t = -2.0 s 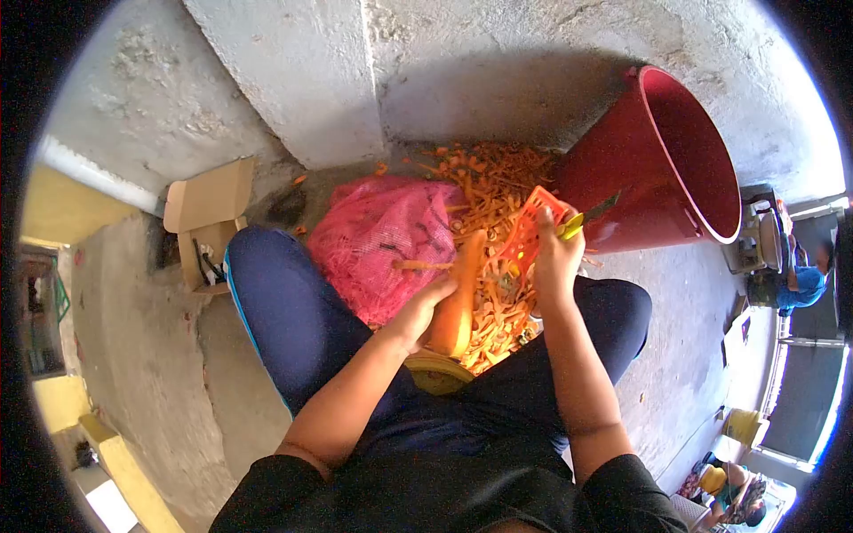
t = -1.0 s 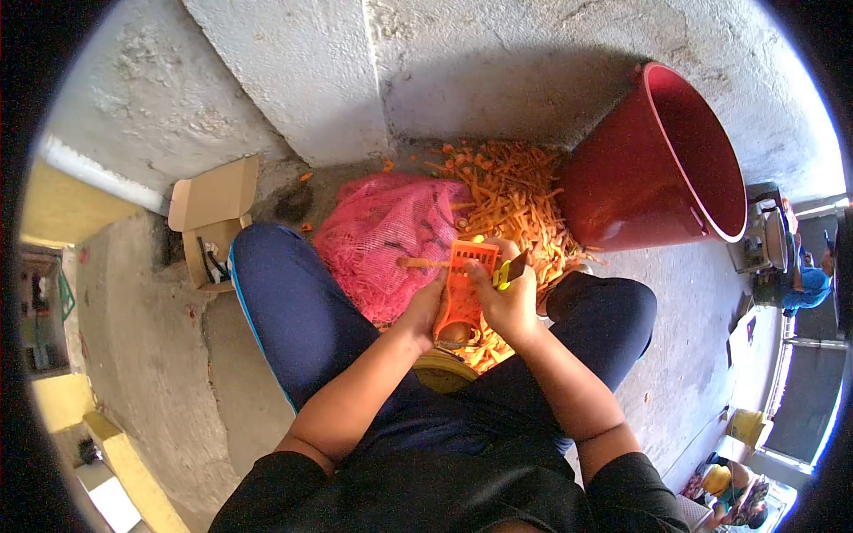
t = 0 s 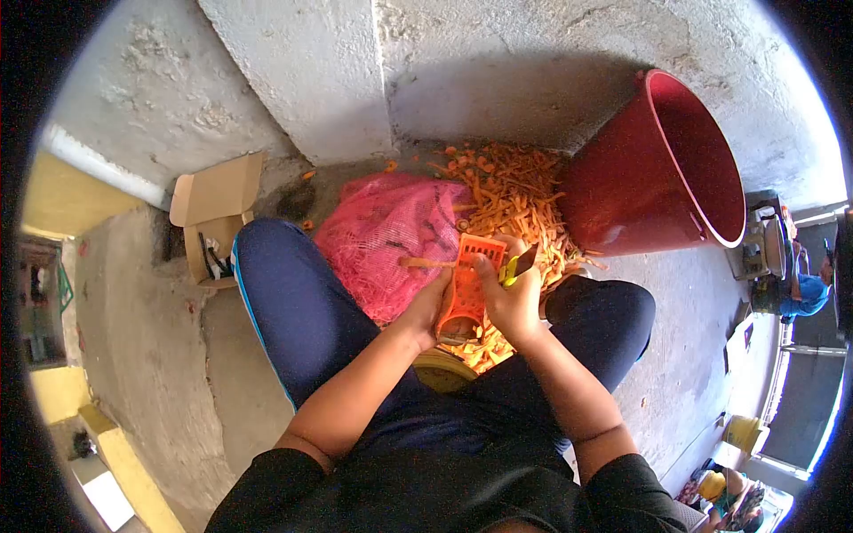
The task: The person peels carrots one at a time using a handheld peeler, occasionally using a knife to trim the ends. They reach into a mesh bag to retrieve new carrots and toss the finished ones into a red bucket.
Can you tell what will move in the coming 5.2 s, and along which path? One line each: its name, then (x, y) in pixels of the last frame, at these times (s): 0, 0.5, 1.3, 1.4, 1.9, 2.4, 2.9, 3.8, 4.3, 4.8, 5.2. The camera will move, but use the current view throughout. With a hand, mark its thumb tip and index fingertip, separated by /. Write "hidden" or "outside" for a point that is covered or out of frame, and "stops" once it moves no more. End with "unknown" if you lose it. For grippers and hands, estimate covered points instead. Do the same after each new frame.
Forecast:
long orange carrot: (453, 304) (469, 301) (482, 327) (472, 308) (453, 299) (459, 320) (463, 292) (459, 289) (453, 304) (460, 317) (481, 309)
orange plastic grater-peeler: (471, 284) (570, 204) (570, 206) (577, 205) (473, 281) (485, 263) (544, 226) (486, 265) (472, 281) (482, 265) (566, 204)
knife with yellow-green handle: (514, 268) (609, 200) (606, 198) (617, 204) (520, 269) (525, 249) (590, 217) (543, 245) (519, 264) (522, 248) (608, 202)
left hand: (455, 269)/(479, 271) (458, 277)/(485, 297) (469, 290)/(495, 311) (460, 281)/(488, 301) (453, 270)/(478, 269) (462, 272)/(486, 275) (479, 309)/(472, 276) (456, 269)/(481, 275) (454, 271)/(477, 271) (460, 271)/(487, 274) (489, 313)/(493, 295)
right hand: (477, 257)/(491, 239) (586, 185)/(595, 189) (586, 189)/(598, 188) (594, 188)/(602, 188) (479, 256)/(492, 240) (502, 236)/(513, 226) (559, 204)/(566, 202) (499, 237)/(507, 229) (480, 254)/(492, 241) (489, 241)/(505, 227) (584, 185)/(593, 186)

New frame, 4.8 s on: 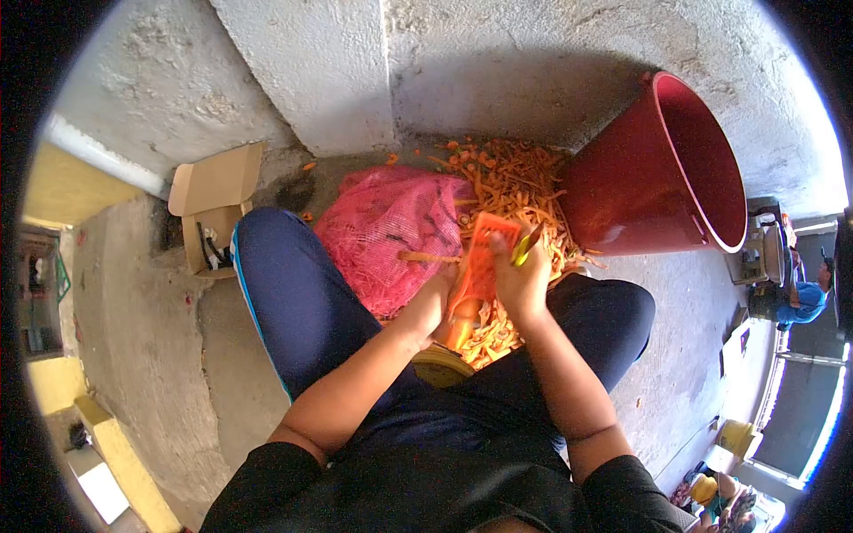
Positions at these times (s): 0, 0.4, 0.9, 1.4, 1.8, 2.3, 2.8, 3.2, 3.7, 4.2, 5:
long orange carrot: (460, 313) (481, 305) (463, 292) (466, 290) (456, 317) (462, 306) (461, 307) (473, 317) (474, 288) (460, 278) (468, 296)
orange plastic grater-peeler: (484, 261) (570, 202) (550, 223) (527, 237) (468, 283) (481, 264) (479, 263) (528, 224) (576, 204) (489, 257) (545, 222)
knife with yellow-green handle: (525, 245) (613, 202) (599, 219) (581, 227) (512, 267) (525, 243) (524, 238) (568, 211) (617, 204) (540, 240) (589, 211)
left hand: (462, 266)/(488, 270) (490, 310)/(494, 292) (478, 301)/(477, 274) (468, 271)/(485, 272) (453, 264)/(480, 269) (455, 258)/(488, 267) (454, 256)/(486, 262) (470, 284)/(494, 293) (479, 339)/(482, 285) (455, 261)/(480, 267) (478, 329)/(480, 283)
right hand: (492, 237)/(509, 223) (589, 183)/(598, 185) (566, 204)/(574, 202) (541, 217)/(545, 214) (476, 254)/(487, 239) (492, 235)/(508, 223) (488, 233)/(502, 223) (544, 198)/(552, 197) (594, 185)/(597, 193) (503, 229)/(515, 221) (560, 199)/(567, 198)

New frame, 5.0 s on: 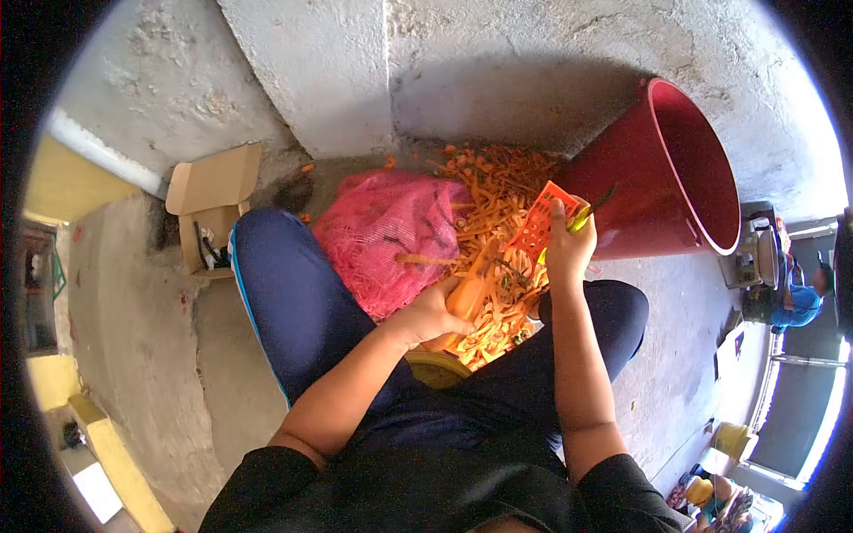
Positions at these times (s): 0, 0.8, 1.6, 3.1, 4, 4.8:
long orange carrot: (467, 296) (452, 275) (472, 294) (466, 291) (454, 269) (493, 328)
orange plastic grater-peeler: (542, 224) (467, 279) (572, 206) (563, 216) (514, 298) (514, 296)
knife with yellow-green handle: (585, 213) (517, 263) (617, 206) (608, 213) (502, 259) (516, 241)
left hand: (477, 328)/(478, 283) (446, 259)/(474, 261) (481, 331)/(484, 290) (485, 316)/(477, 277) (457, 289)/(444, 272) (497, 344)/(505, 318)
right hand: (557, 201)/(564, 201) (481, 251)/(491, 240) (592, 188)/(597, 191) (581, 196)/(588, 198) (493, 276)/(499, 261) (466, 307)/(462, 298)

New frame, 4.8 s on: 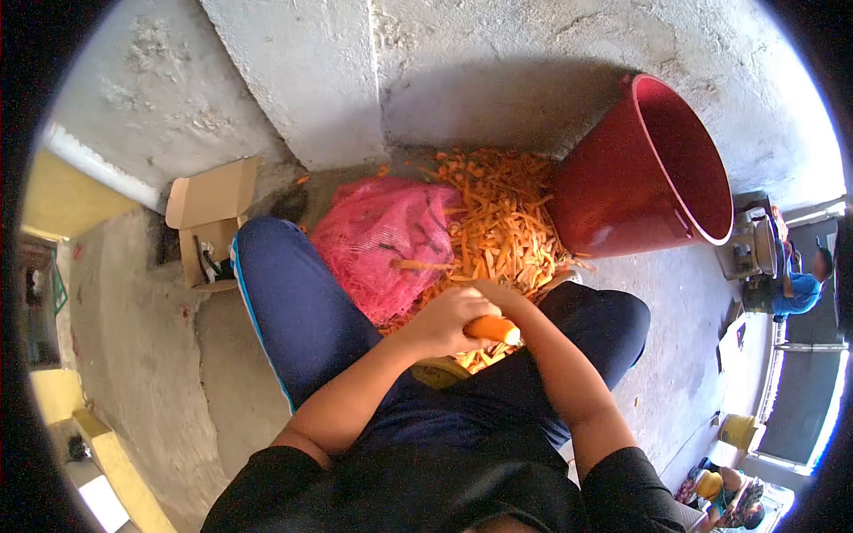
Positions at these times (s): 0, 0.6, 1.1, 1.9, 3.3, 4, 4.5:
long orange carrot: (485, 326) (482, 272) (451, 263) (459, 275) (439, 285) (698, 149) hidden
orange plastic grater-peeler: (505, 295) (505, 295) (493, 311) (500, 319) (506, 285) (516, 285) (547, 273)
knife with yellow-green handle: (505, 242) (514, 229) (481, 267) (487, 275) (508, 249) (521, 247) (535, 226)
left hand: (489, 342)/(496, 316) (463, 323)/(467, 266) (469, 285)/(456, 260) (474, 299)/(472, 265) (464, 294)/(455, 277) (666, 154)/(645, 129) (388, 284)/(380, 287)
right hand: (461, 309)/(457, 300) (493, 250)/(479, 245) (481, 281)/(478, 268) (482, 282)/(484, 276) (505, 262)/(512, 263) (517, 258)/(527, 260) (537, 237)/(547, 234)

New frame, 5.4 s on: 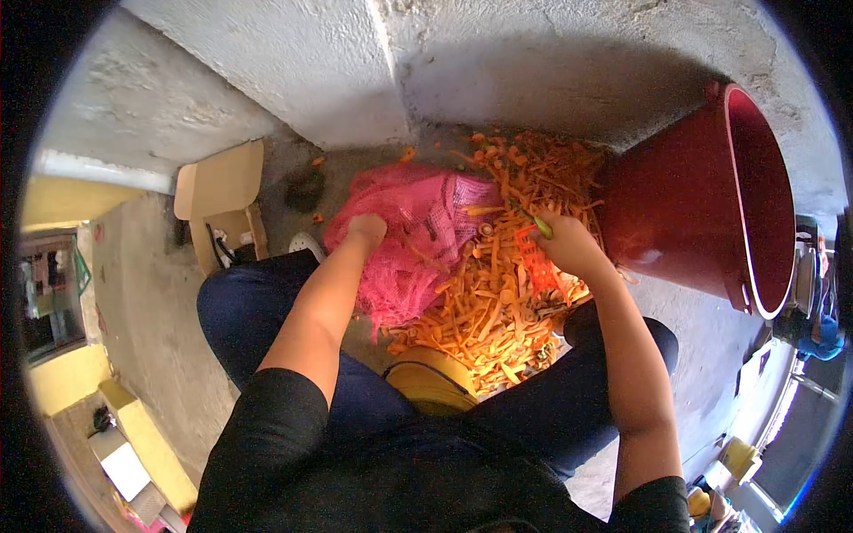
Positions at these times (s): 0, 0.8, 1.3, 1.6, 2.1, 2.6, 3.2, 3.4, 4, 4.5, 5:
thick tapered orange carrot: hidden hidden hidden hidden hidden hidden (362, 367) (371, 386) (476, 390) (475, 389) (483, 396)
orange plastic grater-peeler: (540, 268) (520, 259) (514, 254) (512, 254) (518, 257) (525, 265) (535, 305) (541, 312) (495, 388) (499, 398) (583, 309)
knife with yellow-green handle: (536, 221) (516, 219) (513, 215) (510, 213) (516, 220) (523, 221) (543, 260) (571, 278) (569, 367) (566, 385) (629, 310)
pink mesh bag: (404, 240) (408, 238) (407, 236) (409, 238) (408, 235) (410, 243) (388, 282) stops
left hand: (378, 228)/(379, 230) (438, 285)/(438, 278) (392, 265)/(392, 263) (404, 263)/(401, 259) (414, 266)/(404, 250) (419, 303)/(414, 288) (375, 369)/(354, 327) (353, 368)/(391, 363) (478, 352)/(504, 354) (483, 351)/(511, 352) (481, 370)/(509, 384)
right hand: (534, 234)/(543, 229) (515, 231)/(524, 224) (510, 229)/(519, 222) (506, 225)/(517, 218) (514, 231)/(523, 223) (521, 237)/(528, 225) (533, 278)/(544, 265) (547, 287)/(555, 282) (517, 369)/(512, 354) (513, 384)/(514, 367) (597, 297)/(603, 290)

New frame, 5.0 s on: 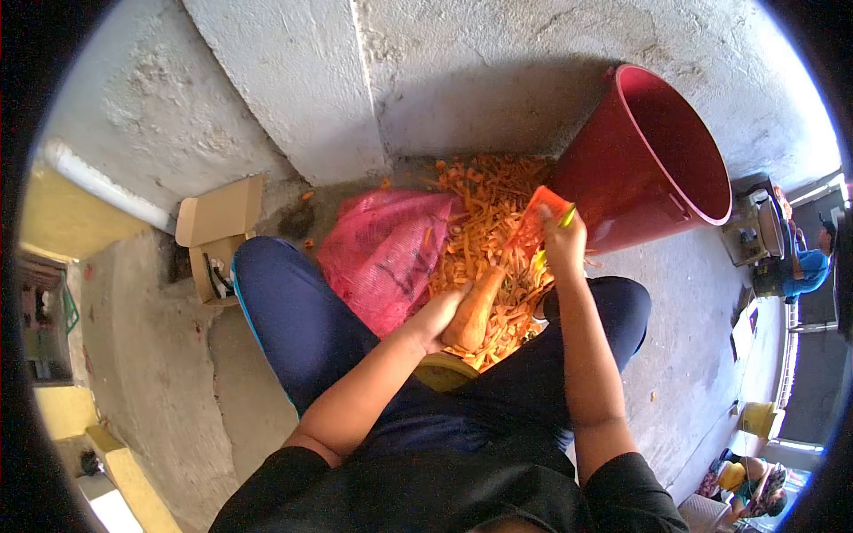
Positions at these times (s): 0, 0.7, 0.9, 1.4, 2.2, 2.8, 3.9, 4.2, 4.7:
thick tapered orange carrot: (475, 310) (467, 313) (472, 310) (457, 305) (460, 310) (466, 312) (459, 298) (458, 313) (460, 303)
orange plastic grater-peeler: (534, 224) (478, 276) (534, 220) (476, 272) (479, 270) (547, 211) (513, 239) (468, 275) (532, 228)
knife with yellow-green handle: (569, 215) (517, 249) (568, 212) (519, 248) (527, 244) (583, 204) (561, 218) (509, 255) (575, 212)
left hand: (468, 284)/(494, 296) (465, 271)/(487, 277) (466, 281)/(489, 296) (460, 265)/(485, 269) (459, 270)/(482, 274) (462, 276)/(489, 293) (456, 267)/(479, 276) stops
right hand: (541, 209)/(545, 207) (481, 253)/(483, 247) (541, 203)/(544, 200) (482, 249)/(480, 246) (487, 246)/(486, 241) (557, 191)/(556, 192) (520, 217)/(519, 216) (471, 255)/(476, 247) (538, 208)/(540, 208)

